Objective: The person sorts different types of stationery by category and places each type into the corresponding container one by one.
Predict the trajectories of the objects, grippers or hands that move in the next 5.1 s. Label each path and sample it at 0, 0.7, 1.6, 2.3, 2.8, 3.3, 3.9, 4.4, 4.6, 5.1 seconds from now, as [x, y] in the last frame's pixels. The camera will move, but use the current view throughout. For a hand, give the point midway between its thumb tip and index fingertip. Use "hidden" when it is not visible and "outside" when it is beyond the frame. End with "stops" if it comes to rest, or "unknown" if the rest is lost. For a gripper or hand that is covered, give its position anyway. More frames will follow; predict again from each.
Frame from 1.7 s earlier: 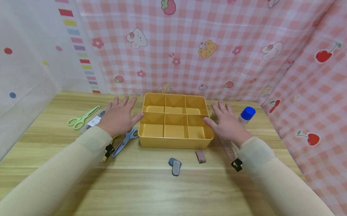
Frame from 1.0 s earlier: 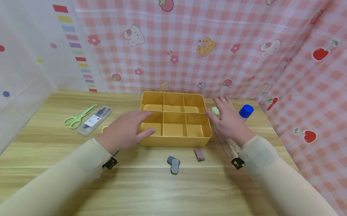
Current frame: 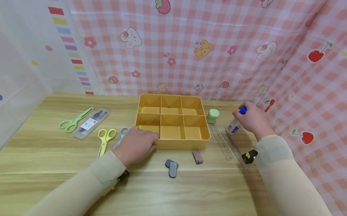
glue bottle with blue cap: [236, 121] [236, 121] [236, 121] [220, 94] [195, 104] stops
right hand: [231, 110] [231, 113] [232, 112] [216, 87] [191, 99] [190, 101] [200, 91] [206, 101] [205, 110] [205, 116]

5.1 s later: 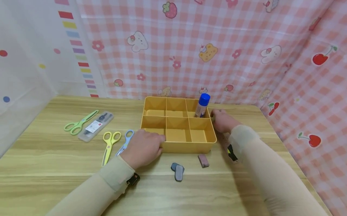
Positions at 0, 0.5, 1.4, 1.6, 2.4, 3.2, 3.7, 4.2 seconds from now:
small light green bottle: hidden hidden hidden hidden [215, 119] [218, 121] [220, 116] [225, 113]
right hand: [209, 118] [209, 118] [209, 118] [209, 118] [210, 119] [211, 119] [213, 115] [221, 109]

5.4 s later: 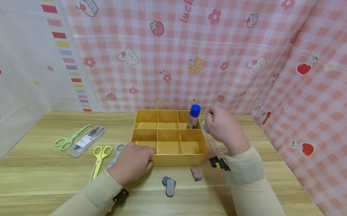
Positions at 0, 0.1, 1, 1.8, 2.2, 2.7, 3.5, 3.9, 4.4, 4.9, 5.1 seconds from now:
small light green bottle: [205, 126] [204, 127] [198, 140] [197, 142] [195, 143] [194, 143] stops
right hand: [205, 115] [203, 116] [189, 132] [191, 140] [191, 142] [191, 144] [190, 145] stops

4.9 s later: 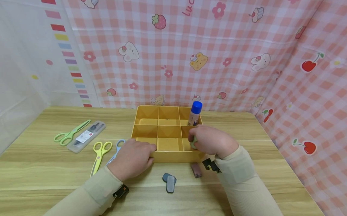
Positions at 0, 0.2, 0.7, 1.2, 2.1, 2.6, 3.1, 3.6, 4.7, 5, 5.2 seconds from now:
small light green bottle: [194, 142] [193, 142] [193, 143] [192, 144] [192, 144] [191, 144] [191, 145] [190, 145] [188, 146] stops
right hand: [191, 143] [191, 143] [190, 144] [189, 145] [188, 146] [187, 146] [187, 145] [186, 145] [184, 144] stops

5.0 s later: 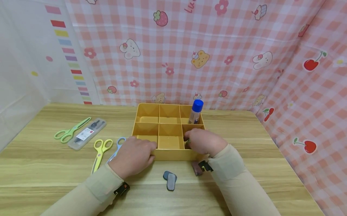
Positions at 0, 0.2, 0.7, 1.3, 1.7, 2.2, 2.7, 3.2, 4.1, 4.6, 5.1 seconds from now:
right hand: [185, 141] [184, 141] [184, 140] [185, 135] [197, 131] [198, 135] [203, 145] [204, 157] [203, 160] [203, 161] [203, 163]

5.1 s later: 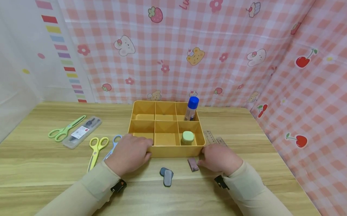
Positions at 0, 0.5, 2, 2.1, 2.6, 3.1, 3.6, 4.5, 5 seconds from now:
pink eraser: [193, 164] [193, 164] [192, 162] [192, 162] [190, 162] [187, 161] [184, 160] [178, 140] [175, 138]
right hand: [199, 159] [199, 159] [192, 167] [192, 167] [192, 164] [192, 161] [184, 161] [174, 138] [172, 137]

